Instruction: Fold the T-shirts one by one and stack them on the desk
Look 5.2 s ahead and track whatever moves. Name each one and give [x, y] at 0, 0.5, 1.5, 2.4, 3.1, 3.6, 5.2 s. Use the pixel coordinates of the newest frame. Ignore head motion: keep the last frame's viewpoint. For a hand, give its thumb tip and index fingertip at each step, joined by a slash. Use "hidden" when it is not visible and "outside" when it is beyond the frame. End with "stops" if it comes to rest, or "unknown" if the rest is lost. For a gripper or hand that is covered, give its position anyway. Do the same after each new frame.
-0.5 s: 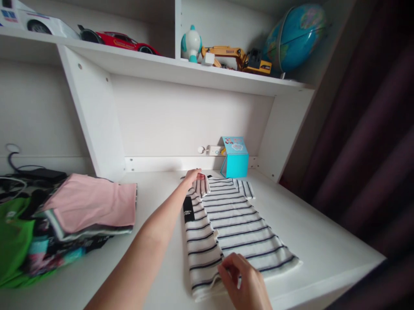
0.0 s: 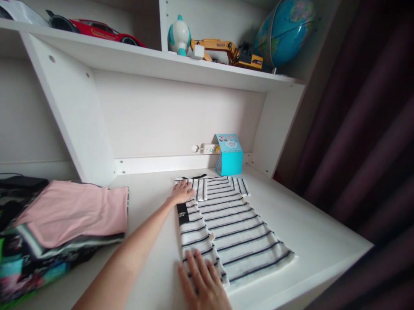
white T-shirt with black stripes: [225, 224] [200, 232] [195, 239] [181, 245] [184, 230] [187, 224] hidden
left hand: [194, 187]/[192, 182] [178, 194]/[179, 187] [173, 189]/[174, 181] [170, 189]/[170, 188] [195, 179]/[194, 181] [198, 178]/[196, 179] unknown

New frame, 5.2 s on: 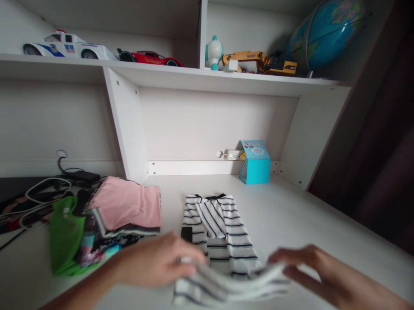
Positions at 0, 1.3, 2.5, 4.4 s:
white T-shirt with black stripes: hidden [217, 212] [224, 230] hidden

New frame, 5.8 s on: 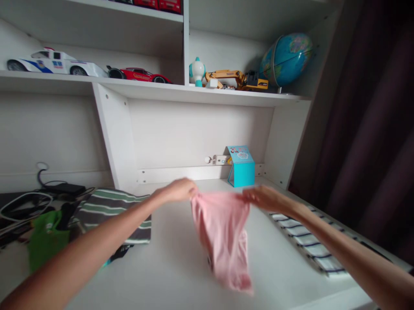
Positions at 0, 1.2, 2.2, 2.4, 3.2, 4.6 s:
pink T-shirt with black lettering: [223, 232] [214, 244] [206, 237] [202, 236] [200, 227] [203, 233]
left hand: [198, 188]/[196, 195] [165, 284]/[166, 297] [182, 209]/[183, 211] [185, 210]/[184, 203] [162, 184]/[164, 180] [186, 279]/[188, 246]
right hand: [248, 184]/[247, 184] [273, 259]/[271, 265] [230, 199]/[231, 197] [221, 201]/[218, 192] [236, 178]/[234, 171] [251, 263]/[247, 238]

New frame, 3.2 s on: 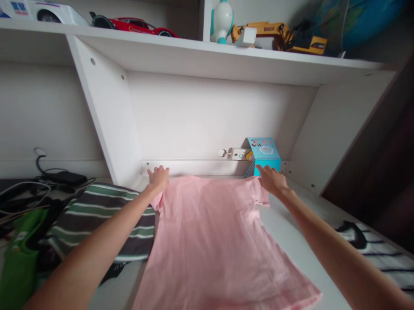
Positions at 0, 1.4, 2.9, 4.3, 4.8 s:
pink T-shirt with black lettering: [213, 237] [221, 254] [221, 245] [235, 241] [232, 239]
left hand: [168, 178]/[170, 173] outside/[201, 268] [152, 192]/[147, 190] [185, 183]/[187, 180] unknown
right hand: [261, 176]/[257, 168] [287, 302]/[279, 262] outside outside/[191, 307] unknown

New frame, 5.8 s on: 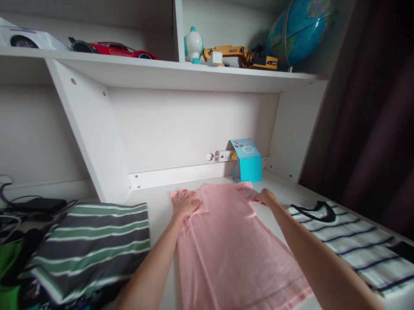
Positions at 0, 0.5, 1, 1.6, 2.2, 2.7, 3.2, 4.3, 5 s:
pink T-shirt with black lettering: [226, 243] [225, 249] [222, 251] [215, 250] [214, 248] [215, 244] [217, 246] hidden [219, 240]
left hand: [200, 201]/[195, 193] [195, 197]/[198, 194] [195, 195]/[194, 200] [193, 187]/[194, 190] [201, 191]/[201, 189] [224, 194]/[218, 185] unknown

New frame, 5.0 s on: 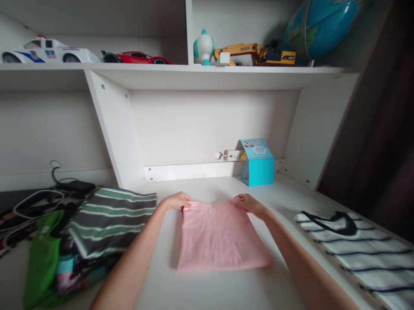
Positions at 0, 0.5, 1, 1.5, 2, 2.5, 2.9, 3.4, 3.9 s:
pink T-shirt with black lettering: [219, 234] [219, 234] [223, 191] [226, 232] [229, 234] [223, 241] [227, 245] [241, 256] [398, 260]
left hand: [190, 208]/[192, 208] [189, 208]/[191, 204] [191, 179]/[194, 173] [211, 213]/[215, 206] [206, 248]/[215, 247] [203, 253]/[203, 228] [191, 238]/[191, 236] [208, 251]/[209, 229] [337, 246]/[330, 220]
right hand: [231, 201]/[233, 203] [239, 200]/[242, 200] [256, 178]/[256, 177] [262, 241]/[252, 236] [254, 306]/[239, 282] [250, 239]/[248, 221] [270, 243]/[272, 246] [276, 238]/[268, 230] outside

